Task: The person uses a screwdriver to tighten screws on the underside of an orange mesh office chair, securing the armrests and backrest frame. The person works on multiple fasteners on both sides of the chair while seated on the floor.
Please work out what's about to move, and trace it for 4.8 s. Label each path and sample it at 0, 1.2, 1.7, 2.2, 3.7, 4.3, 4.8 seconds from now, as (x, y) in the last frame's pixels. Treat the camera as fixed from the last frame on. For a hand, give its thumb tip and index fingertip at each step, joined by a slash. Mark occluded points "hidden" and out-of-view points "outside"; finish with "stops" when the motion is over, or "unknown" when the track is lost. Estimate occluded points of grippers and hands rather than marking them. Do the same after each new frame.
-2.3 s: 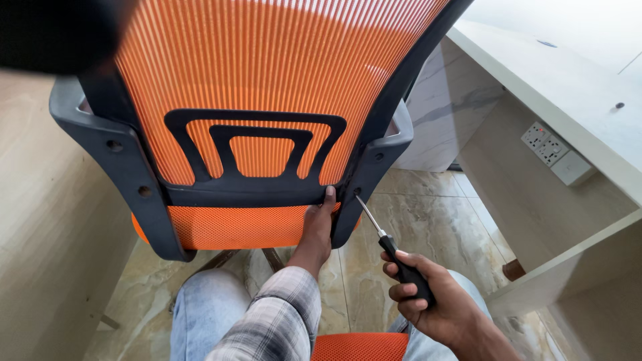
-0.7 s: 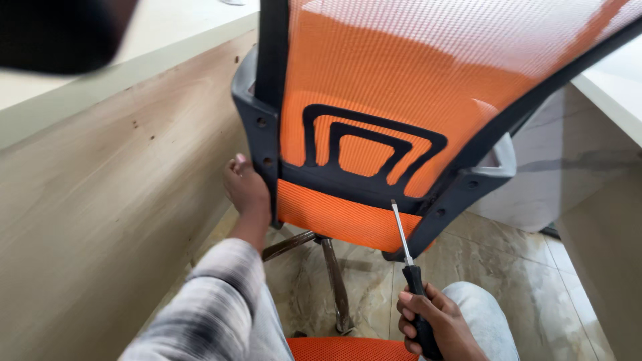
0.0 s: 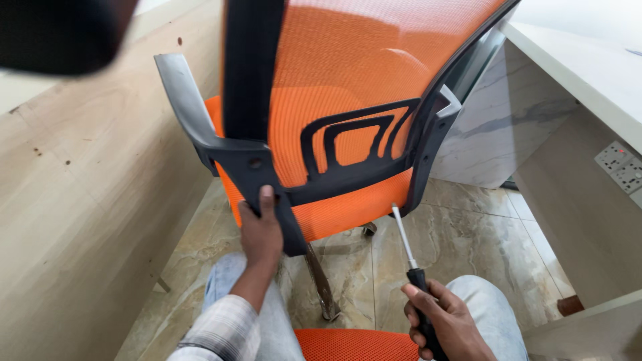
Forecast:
black-handled screwdriver: (417, 281) (342, 259) (341, 259) (346, 257) (332, 264) (331, 264) (343, 251)
orange mesh office chair: (331, 140) (310, 139) stops
left hand: (267, 187)/(247, 198) (278, 184)/(267, 187) (302, 210)/(286, 198) (301, 211)/(286, 199) (296, 207)/(288, 201) (296, 208)/(285, 202) (297, 209)/(282, 199)
right hand: (409, 284)/(412, 297) (343, 268)/(343, 261) (344, 269)/(345, 261) (352, 265)/(342, 264) (348, 265)/(317, 269) (347, 266)/(317, 270) (348, 251)/(338, 256)

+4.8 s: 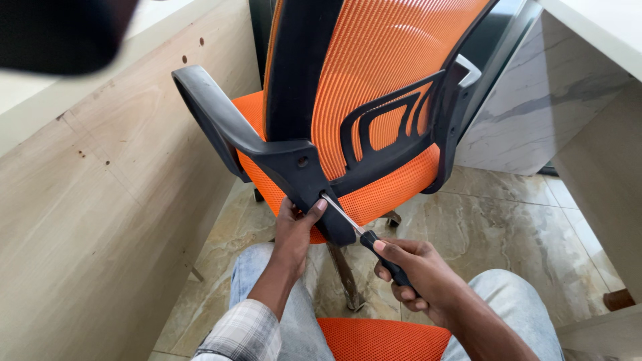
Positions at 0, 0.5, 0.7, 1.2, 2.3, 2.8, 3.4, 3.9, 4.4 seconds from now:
black-handled screwdriver: (372, 244) (368, 252) (369, 249) (369, 253) (368, 259) (358, 241) (351, 239) (361, 231) (359, 233)
left hand: (325, 201)/(309, 192) (326, 203)/(313, 193) (326, 204)/(312, 192) (326, 204)/(312, 193) (297, 214)/(279, 205) (310, 187)/(265, 103) (312, 187)/(265, 115) stops
right hand: (378, 243)/(367, 249) (389, 254)/(362, 256) (378, 255)/(366, 254) (381, 246)/(375, 267) (377, 269)/(372, 263) (375, 252)/(348, 247) (373, 245)/(337, 245) (375, 233)/(355, 244) (361, 249)/(356, 242)

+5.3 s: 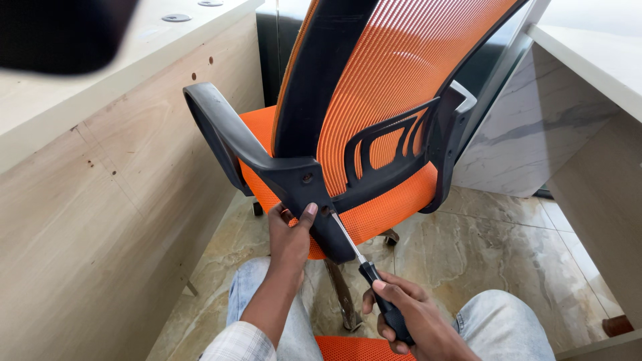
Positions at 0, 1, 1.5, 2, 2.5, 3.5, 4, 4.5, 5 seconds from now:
left hand: (313, 206)/(292, 203) (321, 215)/(294, 204) (324, 220)/(300, 210) (324, 217)/(303, 210) (325, 218)/(305, 210) stops
right hand: (379, 279)/(373, 272) (367, 273)/(362, 266) (368, 281)/(369, 263) (367, 280)/(369, 266) (370, 269)/(359, 279) (372, 270)/(362, 268) (374, 268)/(370, 284) (382, 263)/(345, 262) (380, 261)/(343, 269)

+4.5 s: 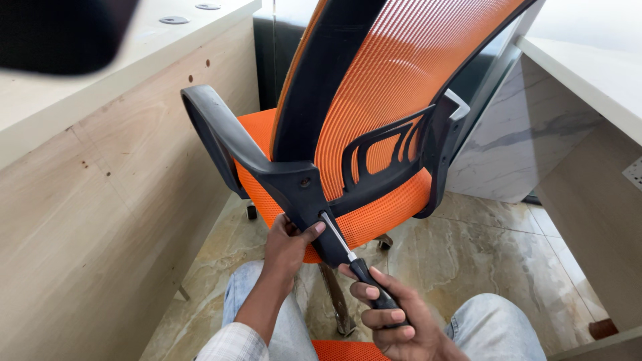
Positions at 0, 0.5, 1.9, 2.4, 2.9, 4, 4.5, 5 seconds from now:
left hand: (323, 226)/(307, 218) (323, 225)/(306, 216) (326, 221)/(309, 212) (357, 248)/(362, 268) (360, 250)/(356, 259) (320, 196)/(298, 189) stops
right hand: (378, 268)/(342, 267) (376, 266)/(340, 274) (363, 271)/(371, 264) (364, 275)/(383, 270) (389, 281)/(369, 285) (381, 271)/(350, 270) (382, 264)/(347, 270) (366, 286)/(365, 288)

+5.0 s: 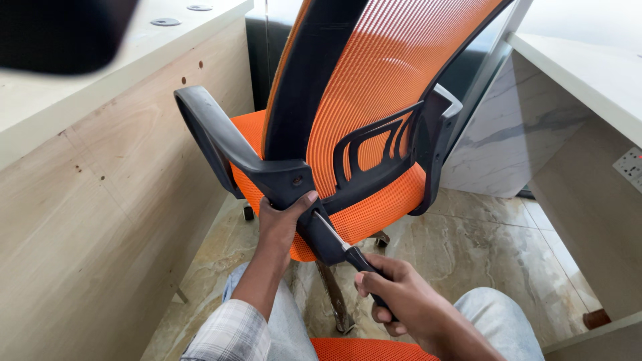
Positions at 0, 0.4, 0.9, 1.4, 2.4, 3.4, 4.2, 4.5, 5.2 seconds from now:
black-handled screwdriver: (357, 260) (357, 259) (369, 251) (355, 265) (359, 268) (356, 270) (355, 267) (358, 259) (353, 260)
left hand: (315, 194)/(291, 187) (318, 193)/(289, 188) (317, 194)/(288, 188) (316, 195)/(290, 188) (326, 225)/(306, 212) (325, 217)/(313, 219) stops
right hand: (363, 281)/(362, 284) (370, 257)/(340, 264) (395, 245)/(349, 255) (349, 281)/(350, 263) (368, 275)/(344, 273) (365, 279)/(335, 272) (376, 271)/(339, 264) (365, 267)/(355, 261) (354, 274)/(352, 257)

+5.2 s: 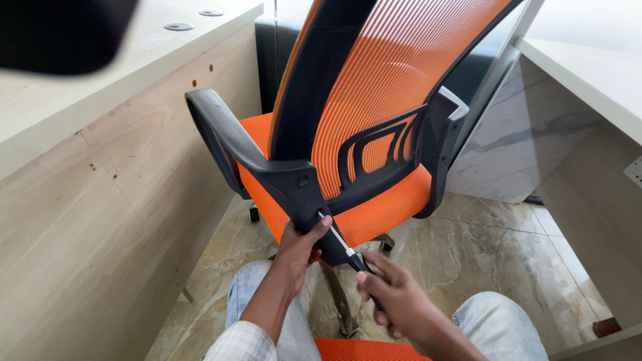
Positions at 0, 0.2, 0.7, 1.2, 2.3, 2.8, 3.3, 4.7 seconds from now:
right hand: (359, 277)/(358, 260) (357, 283)/(354, 270) (363, 275)/(349, 278) (362, 278)/(353, 281) (378, 273)/(348, 268) (390, 263)/(374, 281) (358, 291)/(354, 273) (361, 285)/(358, 274)

